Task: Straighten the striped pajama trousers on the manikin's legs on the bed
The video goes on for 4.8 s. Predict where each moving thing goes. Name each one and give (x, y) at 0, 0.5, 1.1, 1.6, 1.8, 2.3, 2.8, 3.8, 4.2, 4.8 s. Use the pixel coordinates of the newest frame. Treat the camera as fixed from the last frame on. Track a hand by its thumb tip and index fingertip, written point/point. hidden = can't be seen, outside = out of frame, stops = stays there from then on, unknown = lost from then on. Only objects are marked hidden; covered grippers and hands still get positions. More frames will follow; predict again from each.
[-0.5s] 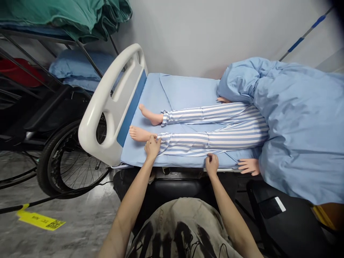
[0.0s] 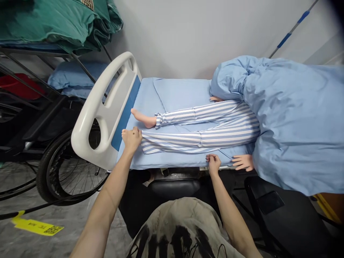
blue and white striped pajama trousers: (209, 138) (208, 138) (210, 133) (209, 132) (209, 132) (209, 133) (207, 132) (209, 133) (209, 133) (206, 130)
left hand: (139, 131)/(137, 132) (164, 137)/(164, 135) (170, 136)/(171, 138) (168, 134)/(167, 137) (167, 133)/(167, 136) (166, 135)/(167, 138) (172, 135)/(173, 134) (169, 133)/(169, 136) (168, 134)/(168, 136) (158, 121)/(159, 118)
right hand: (210, 156)/(209, 156) (206, 152)/(206, 151) (201, 139)/(199, 136) (202, 137)/(201, 137) (205, 135)/(204, 136) (205, 137)/(203, 138) (203, 133)/(202, 134) (200, 130)/(200, 132) (200, 131)/(199, 132) (198, 131)/(198, 133)

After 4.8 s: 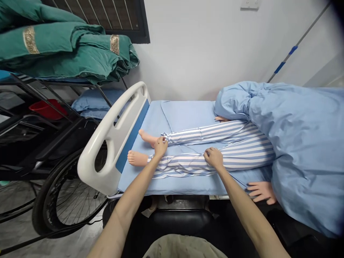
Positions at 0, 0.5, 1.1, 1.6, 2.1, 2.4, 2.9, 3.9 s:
left hand: (166, 141)/(166, 138) (161, 136)/(159, 139) (171, 135)/(171, 136) (167, 133)/(168, 135) (165, 132)/(167, 134) (163, 131)/(165, 132) (166, 141)/(166, 134) (171, 130)/(168, 133)
right hand: (206, 152)/(206, 154) (206, 152)/(205, 153) (201, 129)/(200, 129) (201, 126)/(200, 127) (201, 129)/(200, 129) (202, 122)/(201, 123) (199, 132)/(198, 129) (181, 123)/(185, 125)

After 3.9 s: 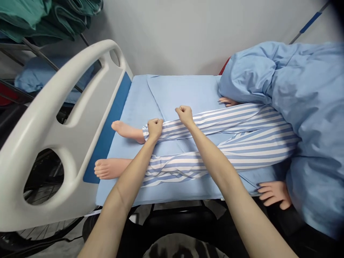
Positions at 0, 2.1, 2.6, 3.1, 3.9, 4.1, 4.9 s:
left hand: (162, 122)/(158, 128) (212, 107)/(209, 110) (214, 107)/(210, 112) (171, 143)/(163, 155) (149, 132)/(148, 140) (152, 119)/(149, 125) (180, 113)/(178, 118)
right hand: (177, 111)/(183, 115) (242, 98)/(246, 101) unknown

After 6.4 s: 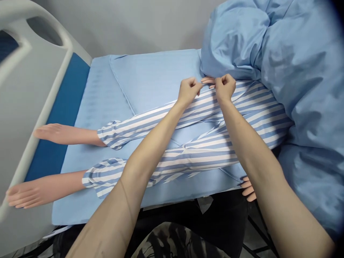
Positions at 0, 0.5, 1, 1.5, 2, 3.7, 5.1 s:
left hand: (199, 86)/(194, 89) (206, 90)/(200, 96) (126, 95)/(128, 104) (112, 112)/(113, 118) (129, 108)/(126, 113) (200, 85)/(195, 92) (115, 166)/(110, 175)

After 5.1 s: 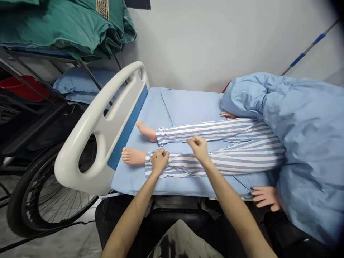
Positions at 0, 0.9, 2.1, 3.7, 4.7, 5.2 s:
left hand: (166, 153)/(163, 157) (174, 150)/(170, 156) (218, 150)/(213, 154) (156, 145)/(149, 153) (180, 148)/(175, 153) (207, 150)/(202, 155)
right hand: (187, 141)/(194, 148) (203, 146)/(207, 152) (242, 148)/(246, 154) (254, 145)/(259, 149) (193, 144)/(198, 150) (210, 147)/(215, 151)

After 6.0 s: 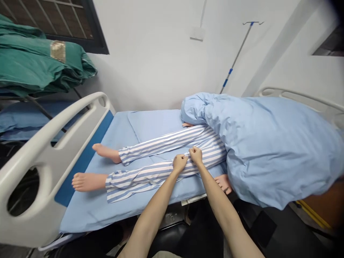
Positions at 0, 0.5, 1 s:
left hand: (186, 156)/(182, 161) (185, 156)/(181, 160) (166, 157)/(161, 162)
right hand: (191, 149)/(195, 153) (205, 143)/(208, 147) (206, 146)/(209, 149)

